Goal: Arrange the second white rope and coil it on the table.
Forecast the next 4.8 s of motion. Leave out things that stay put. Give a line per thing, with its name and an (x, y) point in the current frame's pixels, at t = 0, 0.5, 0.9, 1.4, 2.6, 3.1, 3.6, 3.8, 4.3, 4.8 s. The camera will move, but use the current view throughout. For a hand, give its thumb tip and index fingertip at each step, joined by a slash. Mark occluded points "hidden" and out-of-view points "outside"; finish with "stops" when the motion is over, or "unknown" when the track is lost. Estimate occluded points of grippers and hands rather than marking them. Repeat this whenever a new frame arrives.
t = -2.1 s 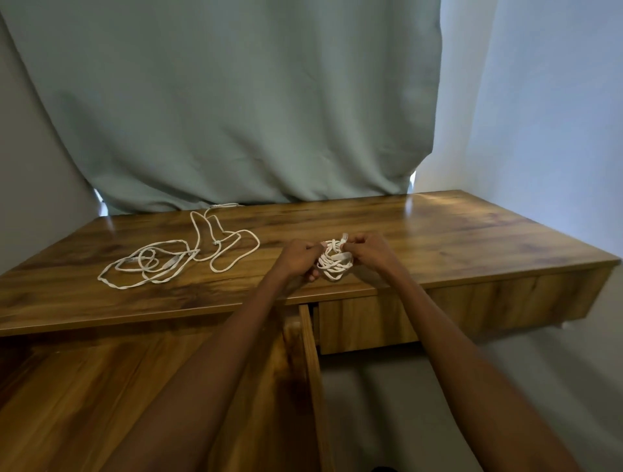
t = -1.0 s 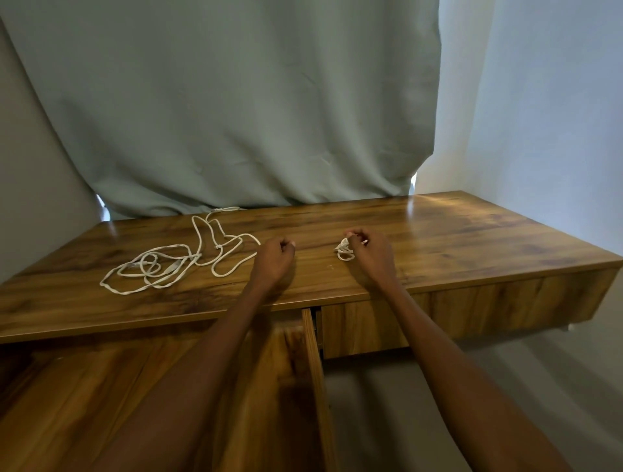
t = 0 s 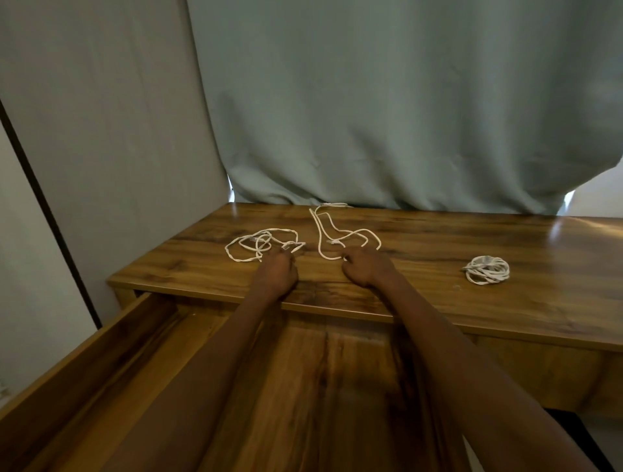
long white rope with plug: (340, 236) (343, 233) (343, 240) (307, 239) (289, 242) (282, 275) (303, 248) (305, 250) (298, 279) (342, 280)
left hand: (292, 264)/(292, 261) (324, 252)/(326, 263) (319, 248)/(330, 255) (297, 236)/(311, 254) (246, 211)/(254, 232) (228, 202)/(249, 221) (302, 237)/(282, 271) (291, 227)/(275, 254) (241, 214)/(255, 231) (322, 242)/(305, 277)
right hand: (345, 261)/(337, 252) (348, 256)/(348, 259) (364, 254)/(354, 249) (317, 239)/(316, 237) (304, 260)/(296, 255) (295, 281)/(303, 285) (314, 249)/(305, 236) (300, 255)/(296, 251) (310, 281)/(312, 284) (332, 248)/(328, 249)

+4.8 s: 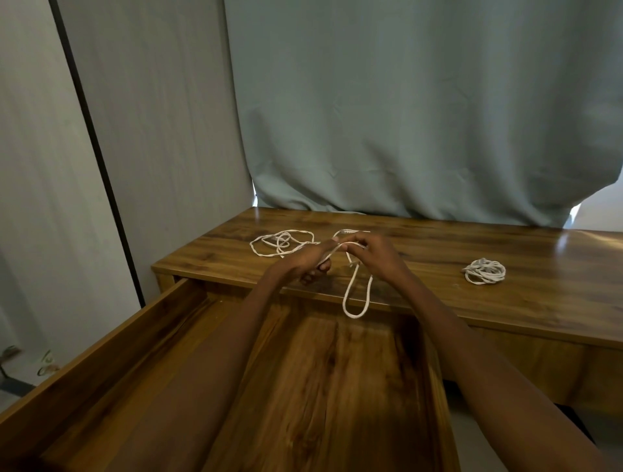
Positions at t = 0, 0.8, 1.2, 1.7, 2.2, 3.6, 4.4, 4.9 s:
long white rope with plug: (351, 272) (333, 252) (310, 215) (347, 241) (326, 238) (343, 238) (297, 207) (312, 227)
left hand: (336, 239)/(320, 267) (292, 210)/(290, 225) (319, 213)/(328, 232) (341, 238)/(331, 273) (324, 223)/(299, 238) (349, 215)/(339, 256) (279, 182)/(292, 181) (329, 227)/(320, 260)
right hand: (344, 244)/(340, 245) (347, 267)/(347, 261) (346, 258)/(358, 260) (376, 219)/(374, 217) (365, 256)/(346, 239) (359, 229)/(351, 219) (336, 262)/(331, 261) (343, 246)/(345, 244)

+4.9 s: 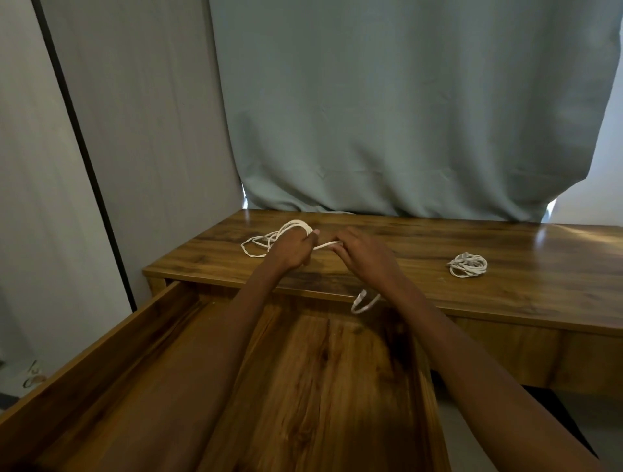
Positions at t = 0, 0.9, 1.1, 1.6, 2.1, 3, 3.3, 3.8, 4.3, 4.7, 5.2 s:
long white rope with plug: (302, 227) (300, 224) (297, 226) (302, 234) (336, 253) (323, 280) (319, 271) (302, 264) (309, 266) (315, 264) (340, 261)
left hand: (318, 226)/(311, 258) (278, 197)/(287, 203) (281, 203)/(287, 205) (317, 233)/(324, 250) (353, 252)/(338, 274) (338, 273)/(323, 278) (334, 263)/(318, 269) (313, 253)/(304, 269) (311, 223)/(297, 268) (305, 219)/(322, 257) (346, 247)/(345, 260)
right hand: (332, 244)/(334, 242) (313, 283)/(320, 254) (309, 286)/(313, 276) (336, 255)/(322, 256) (361, 224)/(357, 252) (349, 262)/(343, 267) (346, 250)/(339, 253) (326, 250)/(317, 253) (330, 254)/(321, 259) (313, 264)/(314, 261) (349, 249)/(343, 255)

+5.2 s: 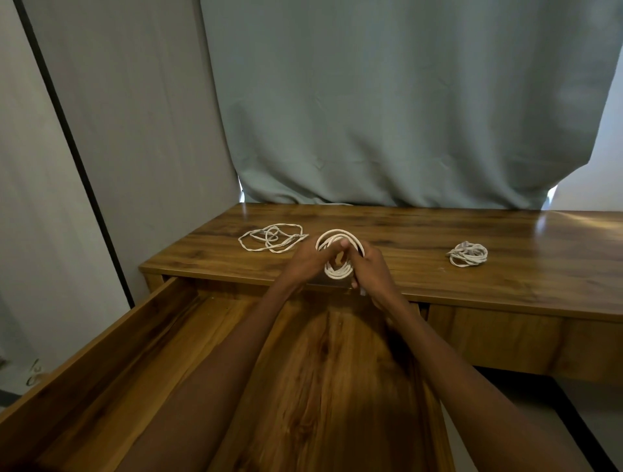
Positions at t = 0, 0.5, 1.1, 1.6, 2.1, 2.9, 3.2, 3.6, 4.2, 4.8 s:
long white rope with plug: (339, 253) (353, 260) (348, 263) (351, 261) (345, 257) (346, 254) (347, 254) (353, 271) (351, 266) (344, 258)
left hand: (344, 239)/(344, 252) (353, 255)/(359, 252) (346, 254)/(345, 257) (347, 251)/(348, 242) (339, 248)/(340, 226) (340, 245)/(346, 250) (340, 246)/(345, 246) (345, 262)/(345, 259) (348, 257)/(351, 244) (339, 245)/(343, 239)
right hand: (347, 240)/(341, 247) (353, 249)/(352, 239) (377, 238)/(370, 234) (365, 238)/(360, 238) (355, 250)/(350, 244) (350, 250)/(355, 237) (353, 249)/(354, 241) (369, 235)/(368, 228) (358, 241)/(352, 241) (358, 244)/(346, 241)

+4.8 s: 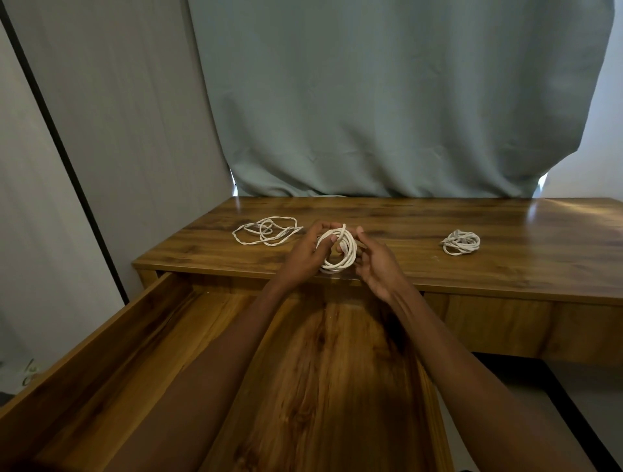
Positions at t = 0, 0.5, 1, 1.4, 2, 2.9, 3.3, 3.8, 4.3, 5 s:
long white rope with plug: (339, 249) (341, 251) (339, 254) (347, 262) (341, 261) (334, 253) (331, 255) (340, 260) (342, 263) (347, 261)
left hand: (333, 236)/(337, 230) (337, 237)/(341, 236) (337, 238)/(341, 235) (339, 248)/(346, 241) (339, 252)/(343, 238) (333, 236)/(338, 231) (330, 237)/(333, 240) (339, 239)/(343, 251) (342, 250)/(338, 242) (351, 248)/(348, 242)
right hand: (352, 235)/(340, 232) (346, 237)/(356, 234) (349, 243)/(358, 242) (369, 228)/(374, 233) (349, 234)/(350, 239) (331, 251)/(341, 227) (336, 245)/(341, 232) (352, 231)/(344, 240) (353, 237)/(358, 231) (358, 242)/(358, 237)

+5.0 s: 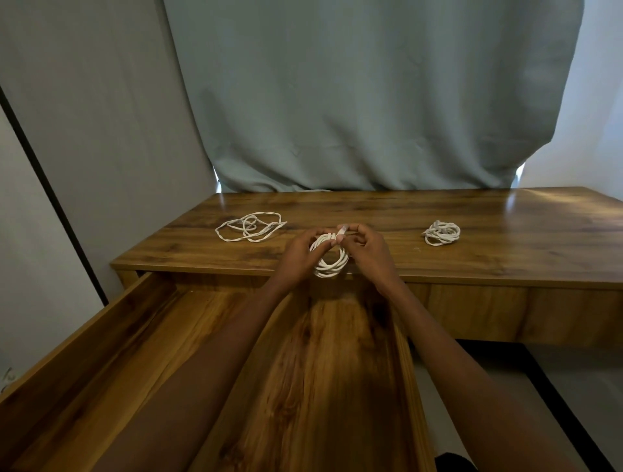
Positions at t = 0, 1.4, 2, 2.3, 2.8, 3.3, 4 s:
long white rope with plug: (330, 254) (379, 246) (373, 226) (373, 230) (371, 230) (368, 234) (373, 223)
left hand: (334, 242)/(331, 235) (376, 232)/(380, 234) (373, 220)/(364, 209) (364, 224)/(366, 213) (364, 223)/(364, 218) (368, 235)/(364, 236) (380, 230)/(379, 219)
right hand: (341, 235)/(341, 230) (395, 247)/(388, 241) (377, 238)/(385, 225) (380, 239)/(383, 223) (380, 234)/(378, 220) (378, 248)/(366, 238) (386, 224)/(386, 216)

